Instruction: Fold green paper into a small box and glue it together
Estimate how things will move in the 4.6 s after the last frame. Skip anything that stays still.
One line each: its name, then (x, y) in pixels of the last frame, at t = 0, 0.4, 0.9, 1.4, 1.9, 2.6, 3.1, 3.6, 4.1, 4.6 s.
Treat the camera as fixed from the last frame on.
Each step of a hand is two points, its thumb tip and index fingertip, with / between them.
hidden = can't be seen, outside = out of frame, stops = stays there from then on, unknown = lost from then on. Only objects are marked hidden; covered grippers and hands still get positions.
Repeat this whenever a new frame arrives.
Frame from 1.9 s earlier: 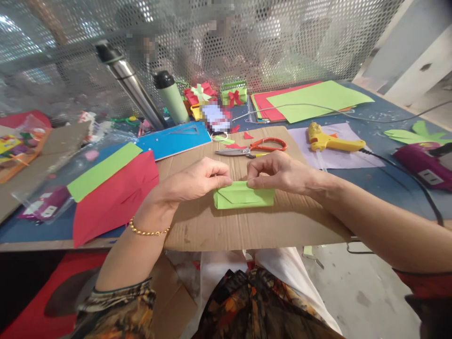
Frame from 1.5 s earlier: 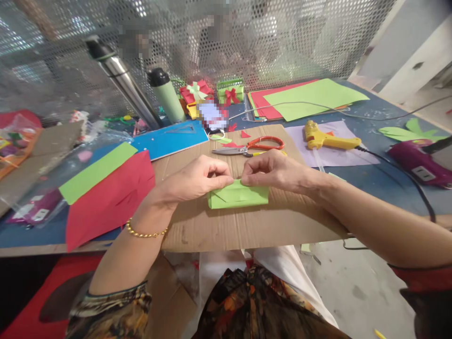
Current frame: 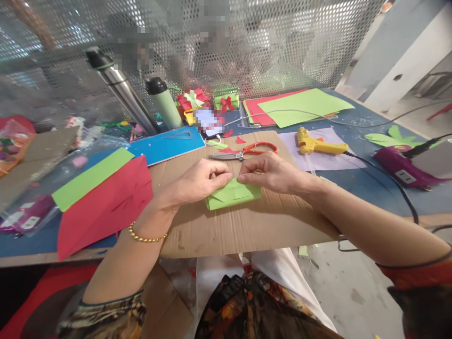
folded green paper box: (234, 194) (233, 196) (235, 191) (237, 186) (238, 183) (236, 194) (230, 190) (241, 197) (239, 195) (238, 191)
left hand: (233, 177)/(218, 186) (236, 180)/(220, 187) (231, 177)/(218, 187) (226, 171)/(213, 182) (219, 171)/(215, 178) (236, 179)/(227, 185) (229, 176)/(222, 184) (238, 181)/(226, 188) (235, 182)/(224, 187) (236, 177)/(218, 185)
right hand: (236, 179)/(248, 186) (234, 181)/(250, 187) (239, 177)/(252, 184) (241, 173)/(256, 181) (243, 171)/(256, 179) (236, 179)/(254, 185) (236, 172)/(262, 176) (234, 179)/(258, 184) (235, 182)/(252, 187) (239, 178)/(253, 183)

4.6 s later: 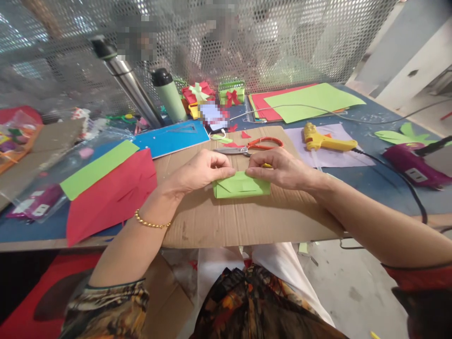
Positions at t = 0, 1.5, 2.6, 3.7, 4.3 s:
folded green paper box: (242, 186) (235, 164) (209, 162) (210, 166) (210, 166)
green paper strip: (99, 169) (99, 169) (99, 169) (118, 158) (194, 139)
left hand: (241, 171)/(223, 178) (234, 155)/(234, 157) (199, 161)/(204, 152) (119, 173)/(117, 162) (192, 142)/(194, 145)
right hand: (244, 172)/(257, 178) (243, 164)/(238, 155) (270, 140)/(257, 137) (261, 154)/(256, 150) (258, 144)/(254, 133)

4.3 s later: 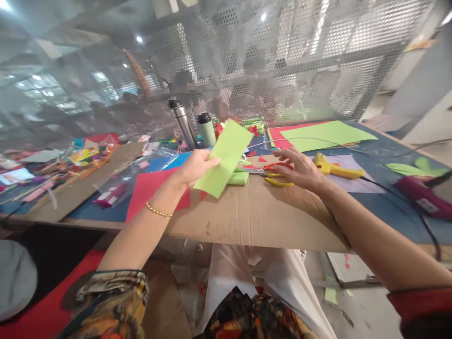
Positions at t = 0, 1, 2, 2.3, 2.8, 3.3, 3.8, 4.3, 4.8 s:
green paper strip: (224, 158) (257, 208) (258, 209) (260, 207) (258, 204) stops
left hand: (222, 161)/(222, 163) (231, 214)/(238, 211) (236, 217)/(239, 221) (233, 201)/(232, 210) (233, 198)/(232, 205) (232, 199)/(232, 203) (230, 196)/(230, 200) (231, 194)/(232, 199) (245, 197)/(240, 198)
right hand: (273, 165)/(270, 157) (290, 224)/(282, 223) (289, 223)/(291, 226) (287, 208)/(291, 215) (284, 200)/(290, 203) (284, 201)/(290, 204) (285, 201)/(289, 204) (286, 199)/(287, 196) (284, 200)/(286, 205)

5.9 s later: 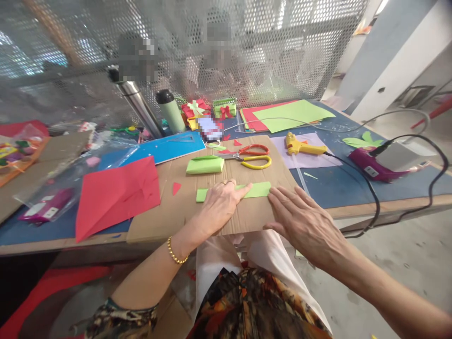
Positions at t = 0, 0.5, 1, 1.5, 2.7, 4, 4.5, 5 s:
green paper strip: (235, 192) (236, 192) (236, 192) (234, 193) (236, 196) (233, 194) (233, 198) (233, 209)
clear plastic triangle ruler: (184, 140) (184, 140) (184, 140) (184, 140) (179, 141) (311, 200) (303, 210) (285, 219)
left hand: (236, 193)/(248, 185) (239, 194)/(248, 186) (246, 194)/(245, 191) (213, 195)/(212, 180) (254, 238)/(248, 200) (250, 240)/(246, 198) (244, 232)/(246, 203) (253, 230)/(250, 208)
right hand: (265, 224)/(269, 197) (246, 227)/(249, 189) (246, 228)/(250, 191) (246, 227)/(251, 192) (188, 143)/(188, 144) (316, 202)/(329, 199) (313, 206)/(322, 212) (285, 215)/(296, 224)

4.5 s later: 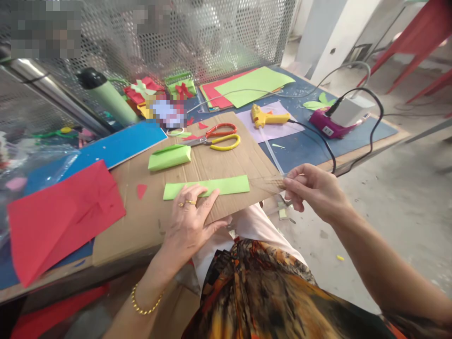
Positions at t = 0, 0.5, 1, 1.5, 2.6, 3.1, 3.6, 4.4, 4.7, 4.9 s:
green paper strip: (206, 187) (208, 199) (207, 198) (203, 198) (197, 200) (185, 202) (185, 200) (185, 202) (185, 201) (193, 209)
clear plastic triangle ruler: (271, 185) (257, 197) (258, 207) (252, 205) (247, 213) (244, 207) (242, 206) (236, 209) (235, 210) (240, 207)
left hand: (225, 217)/(220, 189) (231, 215)/(225, 193) (234, 195)/(242, 185) (212, 192)/(216, 180) (237, 230)/(230, 186) (217, 208)/(222, 192) (208, 194)/(227, 195) (208, 194)/(227, 195) (210, 195)/(227, 195) (221, 202)/(232, 190)
right hand: (280, 177)/(290, 181) (258, 193)/(269, 197) (253, 214)/(261, 222) (248, 206)/(252, 219) (246, 213)/(245, 225) (244, 208)/(250, 224) (243, 209)/(250, 227) (234, 211)/(237, 224) (234, 213)/(236, 226) (241, 208)/(243, 222)

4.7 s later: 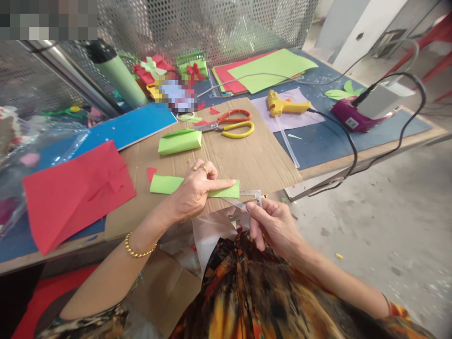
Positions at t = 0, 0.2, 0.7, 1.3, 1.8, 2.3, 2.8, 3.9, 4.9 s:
green paper strip: (195, 186) (203, 195) (208, 198) (207, 199) (207, 199) (210, 198) (213, 196) hidden (249, 185)
clear plastic triangle ruler: (249, 198) (255, 194) (255, 192) (247, 200) (239, 204) (230, 209) (232, 205) (259, 197) (254, 202)
left hand: (220, 182)/(237, 183) (232, 190)/(242, 178) (220, 196)/(238, 184) (219, 198)/(236, 182) (224, 205)/(235, 182) unknown
right hand: (246, 201)/(245, 215) (254, 196)/(253, 211) (259, 197)/(263, 213) (249, 203)/(258, 220) (239, 206)/(246, 221) (231, 208)/(245, 227) (233, 207)/(240, 222) (259, 197)/(262, 210) (254, 202)/(265, 218)

